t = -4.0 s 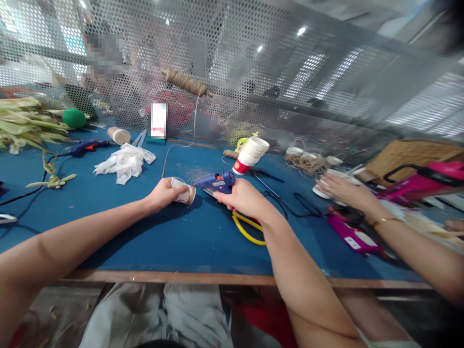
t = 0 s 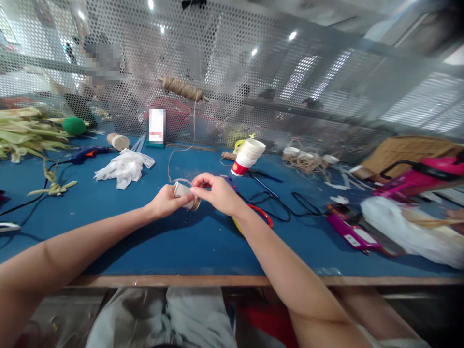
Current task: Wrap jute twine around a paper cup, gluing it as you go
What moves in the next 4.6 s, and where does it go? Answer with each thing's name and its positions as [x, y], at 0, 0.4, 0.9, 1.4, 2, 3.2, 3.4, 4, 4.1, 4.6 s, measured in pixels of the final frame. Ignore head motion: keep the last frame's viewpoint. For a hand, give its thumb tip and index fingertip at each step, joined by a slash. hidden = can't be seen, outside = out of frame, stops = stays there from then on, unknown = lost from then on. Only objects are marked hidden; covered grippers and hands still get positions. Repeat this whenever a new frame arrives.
blue hot glue gun: [229, 182] [229, 182] [229, 182] [229, 182] [229, 182] [229, 182] [229, 182] [229, 182] [229, 182] [216, 179]
left hand: [194, 196]/[188, 201] [194, 193]/[190, 198] [194, 196]/[191, 201] [194, 197]/[194, 201] [195, 200]/[195, 203] [192, 187]/[194, 188] [192, 181]/[193, 188] [193, 186]/[194, 194] [193, 187]/[194, 197] [190, 188]/[189, 202]
right hand: [192, 189]/[194, 189] [197, 185]/[201, 186] [198, 184]/[201, 188] [197, 185]/[201, 189] [198, 185]/[203, 189] [196, 188]/[201, 192] [197, 189]/[203, 191] [201, 184]/[197, 184] [198, 188]/[192, 187] [219, 174]/[218, 175]

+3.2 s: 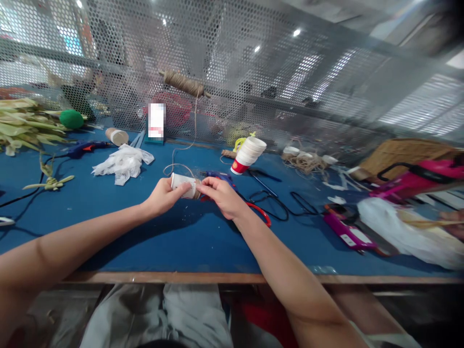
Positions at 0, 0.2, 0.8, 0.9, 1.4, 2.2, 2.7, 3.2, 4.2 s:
white paper cup with twine-wrapped base: [186, 187] [187, 185] [188, 189] [188, 192] [189, 197] [184, 194] stops
blue hot glue gun: [224, 178] [224, 178] [224, 178] [224, 178] [217, 177] [229, 165] [224, 183] [223, 185] [222, 188]
left hand: [193, 185]/[194, 186] [192, 179]/[193, 185] [193, 184]/[194, 191] [194, 185]/[194, 195] [190, 186]/[189, 200] [185, 182]/[184, 195] [184, 180]/[181, 194] stops
right hand: [196, 186]/[201, 190] [197, 186]/[203, 188] [201, 182]/[197, 182] [198, 185]/[192, 185] [220, 172]/[218, 173] [222, 178]/[223, 176] [215, 195]/[228, 201] stops

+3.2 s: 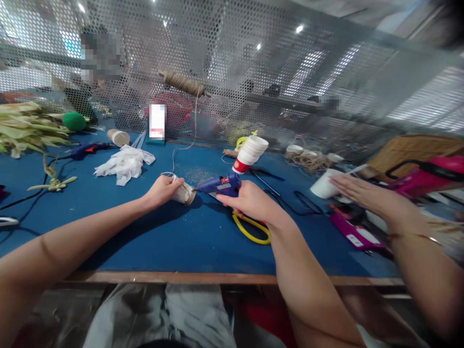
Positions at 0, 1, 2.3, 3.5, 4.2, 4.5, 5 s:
blue hot glue gun: [223, 185] [222, 188] [222, 187] [223, 185] [222, 182] [230, 166] [224, 175]
left hand: [185, 180]/[181, 194] [185, 180]/[182, 193] [185, 180]/[182, 194] [185, 179]/[182, 194] [185, 180]/[182, 195] [185, 180]/[183, 195] [192, 190]/[186, 205]
right hand: [217, 197]/[229, 201] [218, 198]/[230, 203] [218, 198]/[230, 203] [217, 196]/[227, 201] [215, 193]/[224, 199] [222, 176]/[227, 178] [224, 173]/[228, 172]

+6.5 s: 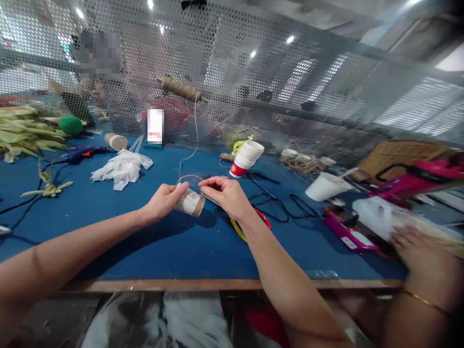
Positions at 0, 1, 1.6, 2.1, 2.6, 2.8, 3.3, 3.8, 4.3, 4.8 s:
white paper cup with twine-wrapped base: [191, 201] [191, 201] [191, 201] [189, 192] [184, 191] [184, 190] [183, 191] [184, 192] [186, 200] [185, 196]
left hand: [191, 184]/[193, 200] [188, 185]/[188, 204] [188, 185]/[189, 204] [185, 182]/[190, 195] [190, 186]/[192, 189] [192, 190]/[192, 191] [192, 189]/[191, 192] [191, 187]/[191, 195] [192, 187]/[187, 204] [187, 187]/[184, 201]
right hand: [201, 188]/[199, 186] [199, 189]/[196, 189] [198, 191]/[196, 190] [202, 183]/[204, 193] [196, 192]/[199, 195] [195, 193]/[199, 194] [195, 195]/[198, 195] [196, 191]/[199, 191] [191, 195]/[184, 191] [224, 183]/[226, 182]

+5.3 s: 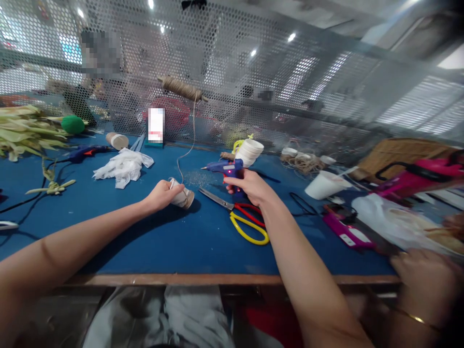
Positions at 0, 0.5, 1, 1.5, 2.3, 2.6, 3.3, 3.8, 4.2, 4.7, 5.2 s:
blue hot glue gun: [228, 169] [219, 188] [216, 189] [217, 192] [217, 189] [216, 188] [216, 193] [216, 188] [217, 190] [216, 194] [215, 187]
right hand: [224, 181]/[226, 179] [210, 200]/[214, 205] [210, 200]/[216, 209] [211, 203]/[217, 211] [212, 201]/[219, 209] [211, 199]/[217, 206] [211, 204]/[220, 212] [211, 200]/[217, 206] [211, 202]/[218, 209] [211, 204]/[219, 212] [211, 199]/[217, 206]

